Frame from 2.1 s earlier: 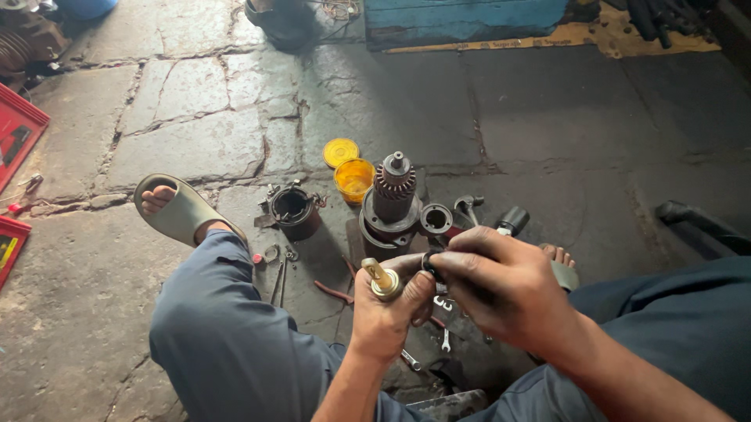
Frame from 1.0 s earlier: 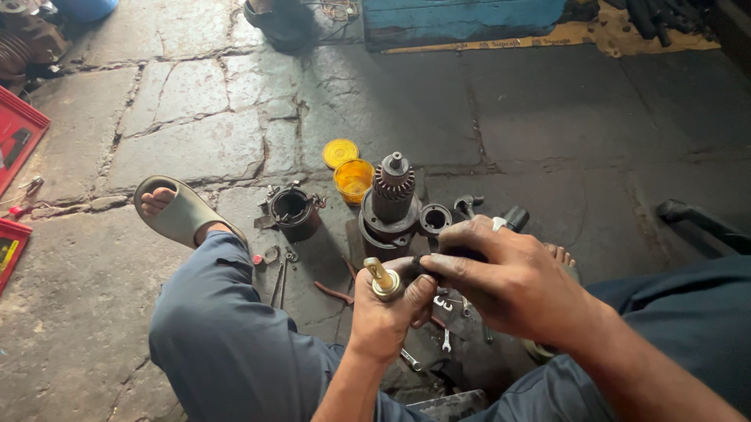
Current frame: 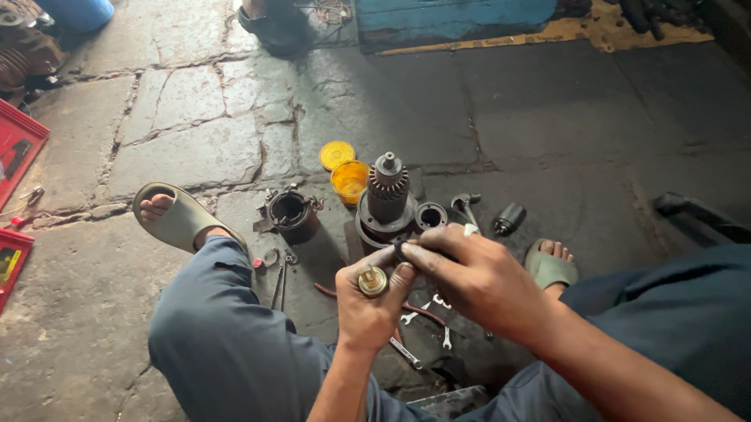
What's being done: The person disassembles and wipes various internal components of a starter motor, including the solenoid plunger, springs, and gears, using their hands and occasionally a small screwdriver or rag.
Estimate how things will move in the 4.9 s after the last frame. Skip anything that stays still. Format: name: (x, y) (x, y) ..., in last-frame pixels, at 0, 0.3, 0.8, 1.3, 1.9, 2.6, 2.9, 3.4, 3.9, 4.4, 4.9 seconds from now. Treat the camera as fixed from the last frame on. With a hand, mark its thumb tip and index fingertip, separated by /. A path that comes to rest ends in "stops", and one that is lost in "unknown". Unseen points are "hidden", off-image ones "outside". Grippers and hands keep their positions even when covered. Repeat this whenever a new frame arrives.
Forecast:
steel solenoid plunger with brass-coloured tip: (372, 281) (373, 274) (369, 268) (384, 278) (356, 279) (411, 286) (410, 287) (411, 289) (410, 289) (413, 289) (389, 262)
black rag: (402, 247) (403, 242) (401, 240) (470, 311) (478, 286) (483, 311) (488, 316) (484, 319) (477, 313) (461, 287) (461, 287)
small metal cup washer: (399, 249) (399, 243) (397, 241) (420, 250) (400, 258) (434, 269) (432, 278) (428, 280) (426, 277) (411, 289) (389, 259)
left hand: (412, 267)/(413, 247) (406, 254)/(403, 234) (405, 251)/(402, 231) (423, 266)/(418, 239) (391, 266)/(416, 252) (443, 284)/(434, 241) (439, 288)/(434, 242) (445, 289)/(439, 246) (438, 290)/(442, 246) (431, 301)/(440, 250) (429, 264)/(423, 243)
right hand: (436, 274)/(408, 247) (429, 270)/(406, 236) (426, 259)/(407, 236) (436, 262)/(428, 256) (457, 247)/(449, 244) (451, 267)/(447, 277) (447, 277)/(450, 289) (445, 277)/(447, 290) (438, 288)/(426, 270) (427, 309)/(408, 273) (434, 320)/(418, 235)

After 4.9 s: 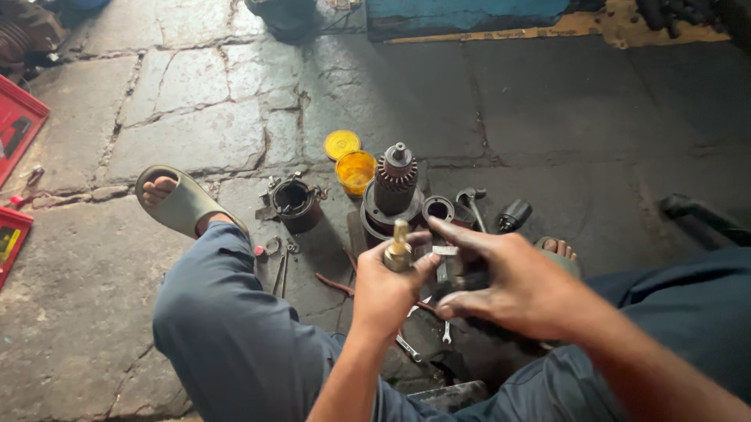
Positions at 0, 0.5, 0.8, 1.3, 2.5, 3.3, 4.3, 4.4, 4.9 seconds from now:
steel solenoid plunger with brass-coloured tip: (398, 253) (388, 245) (382, 244) (376, 251) (383, 249) (361, 230) (359, 240) (364, 239) (370, 230)
black rag: (472, 281) (498, 255) (513, 261) (527, 259) (525, 247) (441, 271) (405, 269) (407, 273) (420, 264)
left hand: (439, 257)/(433, 235) (357, 220)/(402, 227) (358, 222)/(388, 225) (359, 242)/(381, 234) (344, 227)/(397, 207) (338, 230)/(366, 215) (362, 241)/(355, 239) (368, 239)/(357, 237) (371, 234)/(365, 234)
right hand: (444, 313)/(430, 227) (454, 283)/(445, 233) (461, 267)/(452, 225) (471, 248)/(473, 209) (475, 217)/(486, 193) (435, 278)/(446, 272) (399, 276)/(407, 260) stops

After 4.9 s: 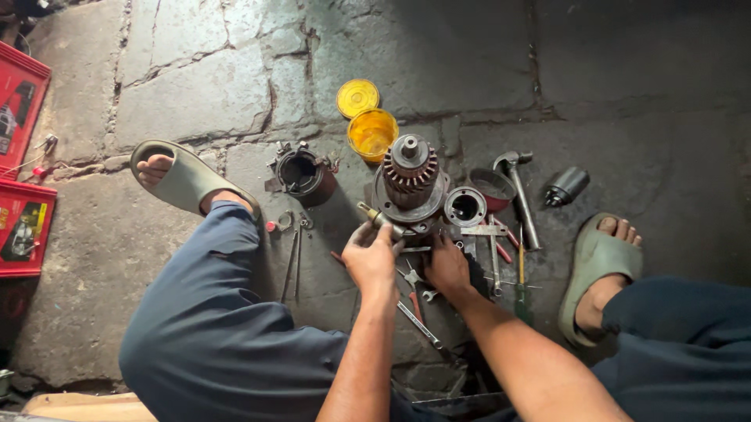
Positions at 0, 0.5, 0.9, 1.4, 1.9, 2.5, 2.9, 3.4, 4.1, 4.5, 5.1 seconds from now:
black rag: (451, 239) (455, 253) (492, 275) (484, 274) (481, 268) (491, 321) (434, 259) (458, 284) (451, 305) (457, 313) (442, 315)
metal coil spring: hidden hidden hidden hidden (514, 253) (525, 288) (471, 295) (480, 298) hidden hidden (462, 337)
left hand: (385, 224)/(378, 220) (367, 219)/(358, 218) (345, 215)/(337, 207) (344, 222)/(341, 212) (361, 233)/(355, 219) (453, 273)/(491, 284) (371, 248)/(405, 234) (448, 307)/(447, 269) (429, 334)/(426, 312) (449, 372)/(435, 313) (409, 303)/(436, 306)
right hand: (425, 255)/(437, 232) (438, 254)/(442, 241) (437, 271)/(437, 259) (473, 273)/(478, 251) (505, 261)/(501, 253) (537, 296)/(525, 277) (496, 306)/(476, 280) (494, 329)/(486, 295) (463, 349)/(481, 329) (504, 320)/(487, 370) (432, 388)/(439, 309)

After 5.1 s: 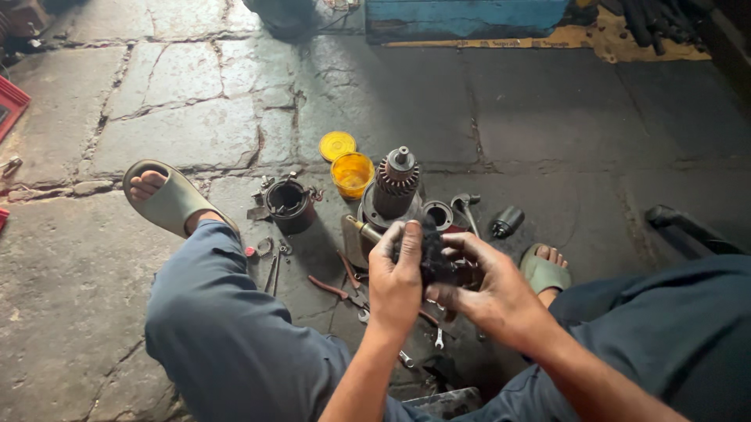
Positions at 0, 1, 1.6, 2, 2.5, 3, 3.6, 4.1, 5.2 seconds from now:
black rag: (431, 254) (465, 262) (446, 271) (467, 261) (473, 226) (481, 242) (471, 245) (485, 234) (543, 211)
metal coil spring: (449, 253) hidden hidden hidden (464, 218) (458, 233) (434, 240) (443, 239) (426, 238)
left hand: (416, 226)/(431, 236) (466, 262)/(459, 249) (429, 240)/(431, 253) (466, 265)/(451, 250) (460, 265)/(450, 250) (479, 268)/(451, 230) (432, 249)/(440, 227) (440, 245)/(431, 209) (457, 258)/(419, 206)
right hand: (431, 293)/(430, 245) (471, 230)/(472, 236) (460, 249)/(452, 255) (476, 222)/(465, 242) (471, 236)/(463, 232) (487, 248)/(481, 238) (491, 225)/(468, 231) (514, 206)/(484, 216) (585, 182)/(568, 186)

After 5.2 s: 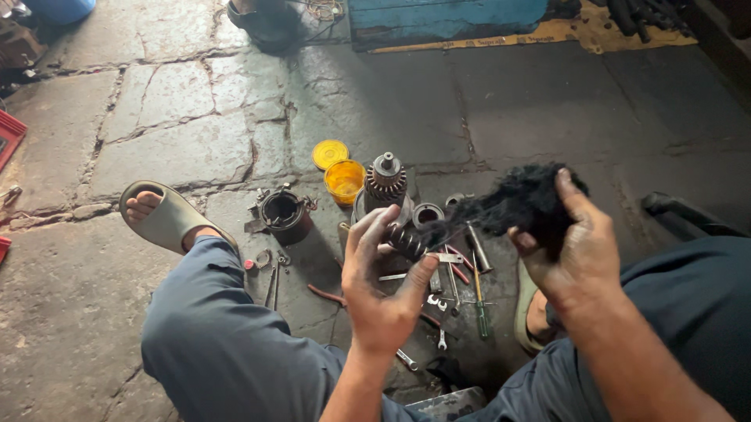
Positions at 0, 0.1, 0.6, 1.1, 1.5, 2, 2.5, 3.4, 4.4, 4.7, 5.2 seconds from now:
black rag: (526, 205) (539, 202) (525, 239) (481, 312) (497, 273) (542, 265) (502, 267) (441, 276) (521, 228) (463, 285) (486, 246)
metal coil spring: (406, 240) (408, 241) (419, 242) (449, 278) (434, 253) (413, 241) (404, 241) (450, 264) (443, 254) (440, 267) (440, 262)
left hand: (437, 257)/(397, 208) (436, 257)/(396, 207) (442, 262)/(412, 211) (460, 316)/(456, 242) (452, 281)/(431, 222) (427, 254)/(396, 206) (421, 250)/(390, 203) (465, 283)/(441, 228) (448, 274)/(439, 231) (457, 292)/(450, 241) (445, 284)/(439, 241)
right hand: (565, 173)/(548, 178) (579, 175)/(561, 173) (522, 217)/(528, 186) (464, 278)/(446, 269) (494, 233)/(483, 229) (564, 220)/(544, 222) (494, 239)/(478, 229) (450, 245)/(428, 247) (505, 213)/(492, 205) (458, 247)/(436, 246) (487, 231)/(480, 212)

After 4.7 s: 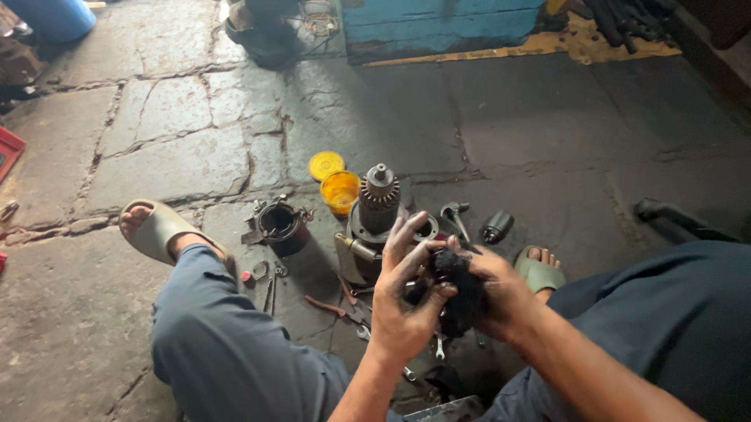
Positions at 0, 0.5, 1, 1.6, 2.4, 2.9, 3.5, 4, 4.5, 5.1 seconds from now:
black rag: (459, 287) (480, 249) (464, 271) (462, 270) (473, 259) (473, 285) (495, 284) (447, 303) (455, 246) (460, 283)
metal coil spring: (437, 270) (436, 265) (432, 271) (433, 262) (426, 258) (402, 253) (436, 282) (419, 277) (417, 255) (428, 264)
left hand: (453, 293)/(445, 244) (441, 286)/(435, 244) (439, 290)/(433, 244) (446, 284)/(429, 243) (446, 280)/(423, 235) (410, 276)/(409, 228) (445, 307)/(444, 252) (436, 308)/(427, 250) (436, 277)/(411, 231) (433, 292)/(426, 239)
right hand: (453, 250)/(432, 250) (481, 234)/(474, 216) (455, 250)/(450, 238) (442, 260)/(441, 249) (475, 227)/(470, 227) (458, 276)/(452, 264) (463, 264)/(462, 277) (412, 285)/(405, 284) (456, 258)/(457, 230) (448, 264)/(444, 248)

